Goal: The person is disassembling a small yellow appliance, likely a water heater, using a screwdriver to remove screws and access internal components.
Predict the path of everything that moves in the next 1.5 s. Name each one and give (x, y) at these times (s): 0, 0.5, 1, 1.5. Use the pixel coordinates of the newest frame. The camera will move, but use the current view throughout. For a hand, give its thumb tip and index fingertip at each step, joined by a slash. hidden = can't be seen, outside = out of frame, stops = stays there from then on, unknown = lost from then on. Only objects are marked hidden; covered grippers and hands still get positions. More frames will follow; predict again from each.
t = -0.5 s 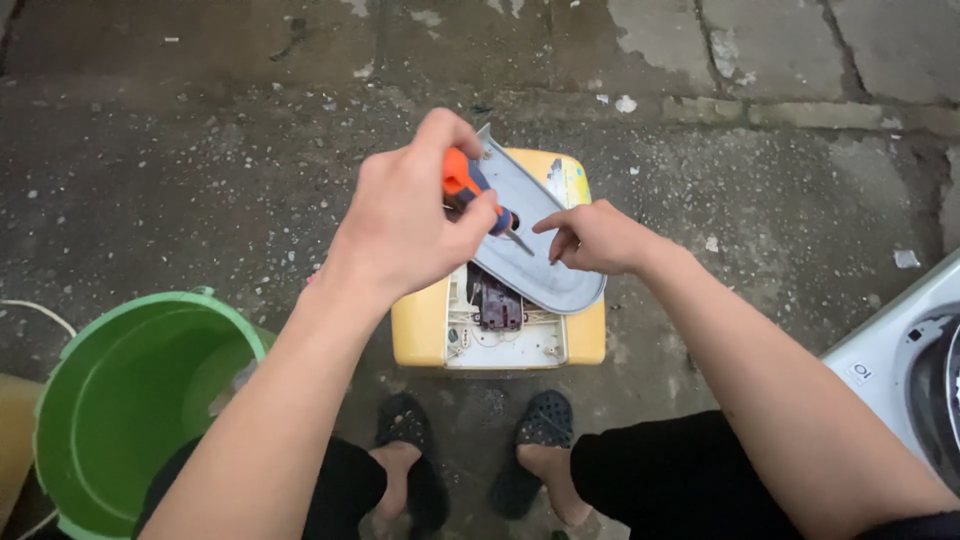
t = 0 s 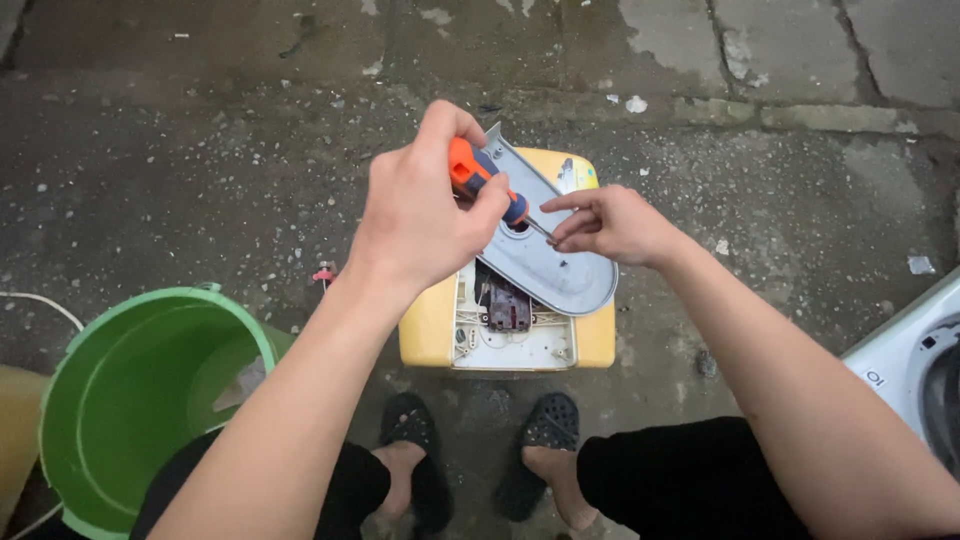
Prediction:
orange and blue screwdriver: (489, 186) (484, 192) (497, 199) (508, 213)
left hand: (499, 182)/(475, 150) (495, 186)/(469, 161) (508, 202)/(489, 174) (531, 226)/(513, 192)
right hand: (563, 251)/(541, 213) (557, 258)/(527, 227) (551, 266)/(525, 240) (557, 277)/(524, 256)

